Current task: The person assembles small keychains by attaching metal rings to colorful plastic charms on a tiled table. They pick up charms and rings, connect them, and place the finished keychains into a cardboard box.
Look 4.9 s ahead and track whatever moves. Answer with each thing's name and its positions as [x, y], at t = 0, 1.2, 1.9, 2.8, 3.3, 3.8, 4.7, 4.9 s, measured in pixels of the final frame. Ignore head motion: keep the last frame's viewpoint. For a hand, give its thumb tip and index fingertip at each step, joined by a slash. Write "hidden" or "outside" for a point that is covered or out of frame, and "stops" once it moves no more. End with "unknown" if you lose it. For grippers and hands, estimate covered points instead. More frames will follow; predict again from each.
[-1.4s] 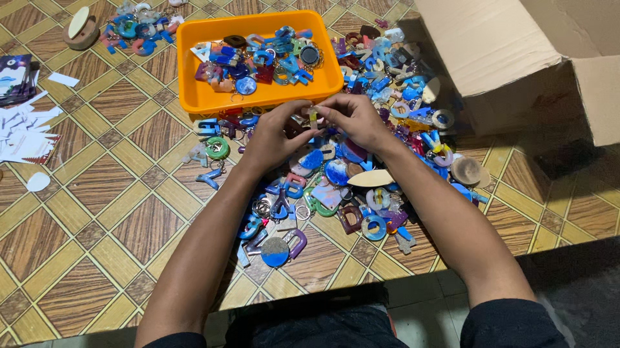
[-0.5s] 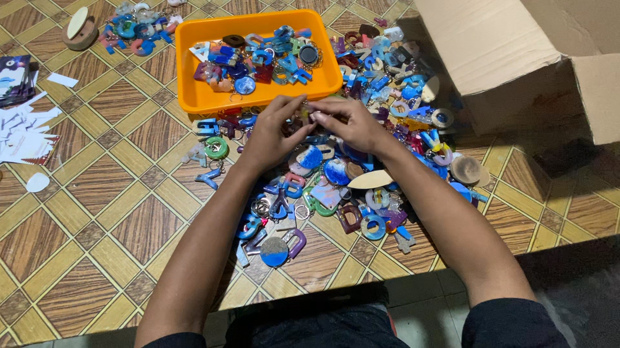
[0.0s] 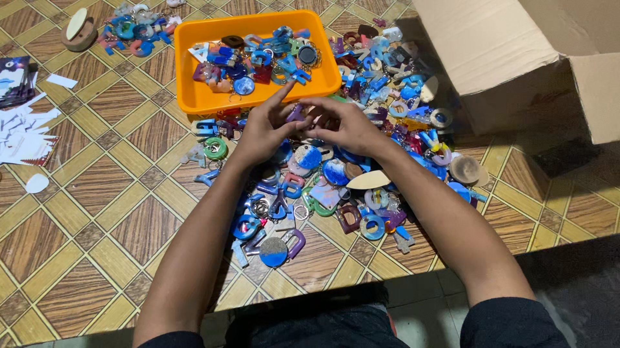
purple letter T keychain: [295, 114] [313, 114] [312, 119] [313, 122] [311, 111] stops
left hand: [303, 125]/[296, 76] [315, 139]/[314, 93] [312, 142]/[315, 91] [313, 143]/[316, 96] [311, 140]/[308, 94] [308, 145]/[309, 122] [306, 142]/[309, 114] [315, 145]/[311, 102]
right hand: [311, 135]/[301, 101] [310, 132]/[314, 99] [310, 135]/[313, 110] [314, 137]/[313, 105] [309, 126]/[308, 95] [307, 133]/[301, 99] [306, 132]/[300, 99] [307, 129]/[305, 100]

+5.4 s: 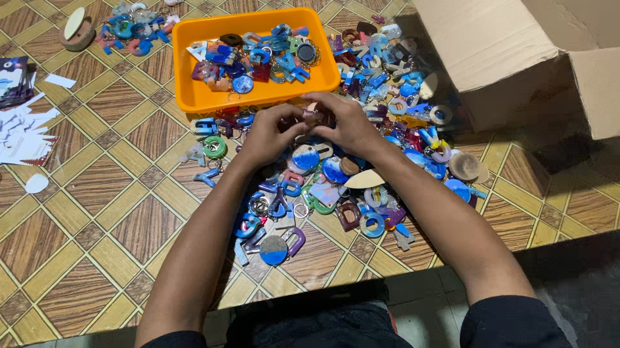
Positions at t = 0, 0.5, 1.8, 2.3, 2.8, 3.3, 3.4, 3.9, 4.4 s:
purple letter T keychain: [310, 110] [297, 101] [291, 99] [292, 95] [294, 94] [298, 114] [299, 116] [298, 122] [299, 117]
left hand: [311, 127]/[310, 117] [285, 97]/[283, 91] [280, 93]/[278, 88] [281, 94]/[273, 91] [281, 98]/[275, 92] [298, 123]/[302, 112] stops
right hand: [308, 127]/[302, 93] [317, 109]/[315, 97] [316, 112]/[311, 104] [317, 114]/[317, 94] [318, 112]/[320, 100] [314, 111]/[300, 85] [317, 109]/[298, 84] [313, 121]/[299, 95] [306, 128]/[301, 107]

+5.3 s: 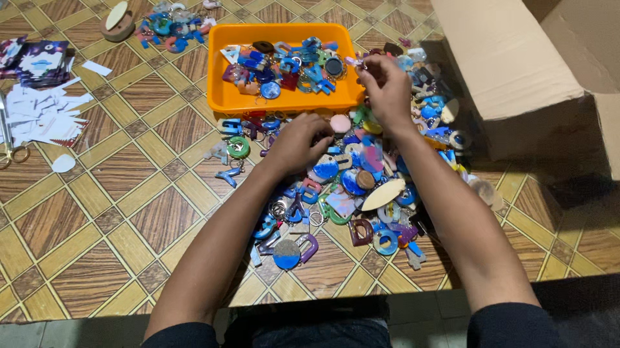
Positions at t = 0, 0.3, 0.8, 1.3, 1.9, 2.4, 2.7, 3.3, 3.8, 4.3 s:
purple letter T keychain: [356, 64] [331, 83] [338, 93] stops
round blue and sand keychain: [325, 167] [325, 167] [325, 167] [321, 167] [329, 146] [337, 129] [338, 130] [336, 121] stops
left hand: [333, 139]/[332, 137] [331, 142]/[330, 137] [329, 140]/[332, 128] [315, 122]/[321, 115] [328, 116]/[333, 112] [336, 146]/[337, 113] [310, 108]/[303, 102] [331, 129]/[332, 105] [331, 138]/[334, 106] [330, 137]/[332, 109]
right hand: [360, 70]/[360, 62] [333, 76]/[332, 71] [335, 94]/[330, 86] [320, 177]/[325, 154] [333, 151]/[337, 137] [333, 128]/[326, 116] [335, 138]/[329, 114] [338, 140]/[335, 99] [341, 138]/[338, 97] [336, 137]/[336, 92]

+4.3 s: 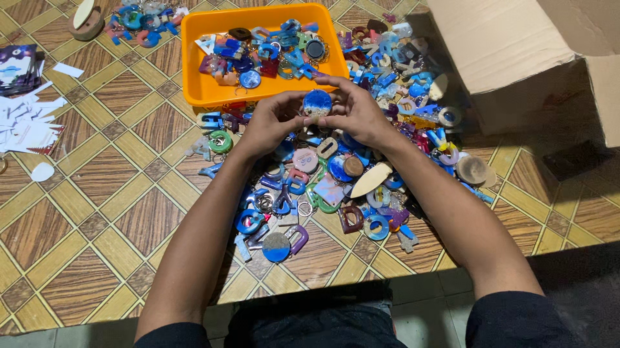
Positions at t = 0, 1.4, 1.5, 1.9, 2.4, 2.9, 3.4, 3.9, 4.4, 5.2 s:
round blue and sand keychain: [317, 103] [320, 102] [320, 101] [305, 115] [312, 104] [312, 104] [315, 98] [305, 102] [309, 99] [316, 107]
left hand: [312, 123]/[312, 93] [309, 112]/[310, 90] [310, 112]/[311, 97] [301, 100]/[303, 96] [297, 94]/[305, 91] [298, 96]/[305, 92] [316, 114]/[304, 89] [308, 108]/[304, 111] [300, 100]/[303, 102] [319, 123]/[315, 118]
right hand: [318, 123]/[314, 75] [319, 118]/[317, 86] [323, 107]/[323, 89] [313, 118]/[308, 115] [322, 105]/[315, 103] [322, 103]/[315, 102] [324, 99]/[320, 98] [312, 125]/[307, 105] [311, 117]/[308, 84] [316, 123]/[307, 90]

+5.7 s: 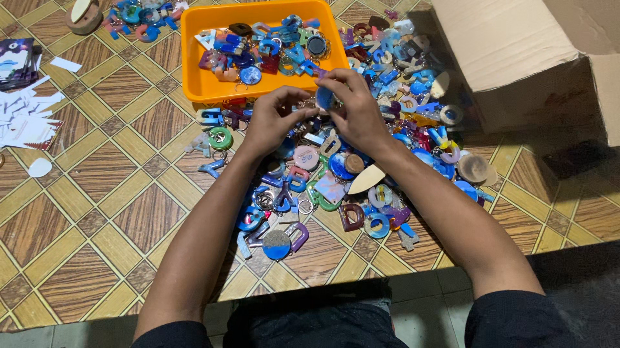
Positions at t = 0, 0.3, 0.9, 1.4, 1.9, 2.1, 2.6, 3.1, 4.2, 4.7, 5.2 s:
round blue and sand keychain: [324, 98] [324, 99] [324, 100] [326, 98] [320, 97] [322, 94] [327, 99] [326, 96] [302, 38] [296, 48] [296, 48]
left hand: [318, 113]/[312, 95] [294, 88]/[294, 81] [288, 85]/[289, 78] [295, 88]/[292, 78] [313, 106]/[308, 84] [313, 106]/[312, 85] [288, 84]/[291, 73] [280, 78]/[286, 69] [308, 110]/[311, 102] [301, 100]/[307, 93] [308, 104]/[311, 92]
right hand: [327, 107]/[318, 82] [327, 108]/[317, 81] [327, 113]/[312, 85] [323, 116]/[319, 77] [311, 116]/[318, 80] [318, 106]/[311, 86] [335, 88]/[320, 82] [329, 92]/[329, 84] [301, 41]/[302, 38] [307, 55]/[297, 33] [316, 136]/[317, 121]

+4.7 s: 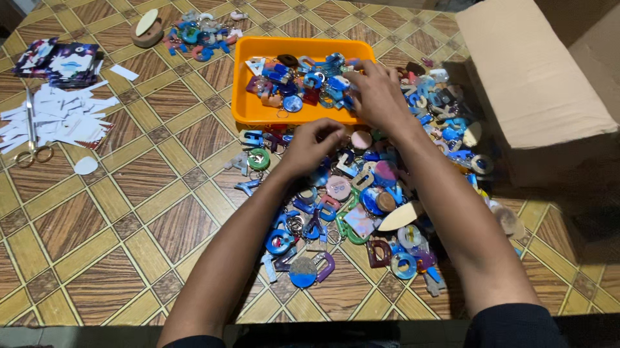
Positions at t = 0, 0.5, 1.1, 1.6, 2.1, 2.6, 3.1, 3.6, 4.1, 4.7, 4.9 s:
blue letter T keychain: [346, 166] [347, 165] [355, 148] [361, 138] [361, 137] [363, 133] stops
left hand: [343, 136]/[348, 130] [348, 140]/[353, 129] [360, 148]/[358, 117] [352, 156]/[360, 136] [340, 126]/[345, 120] [334, 121]/[336, 113] [333, 122]/[336, 113] [331, 117]/[332, 115] [330, 116]/[331, 117] stops
right hand: [351, 94]/[343, 74] [353, 172]/[355, 157] [361, 151]/[353, 121] [356, 148]/[357, 123] [367, 133]/[362, 119] [369, 134]/[372, 109] [360, 145]/[365, 115] [361, 143]/[367, 116] stops

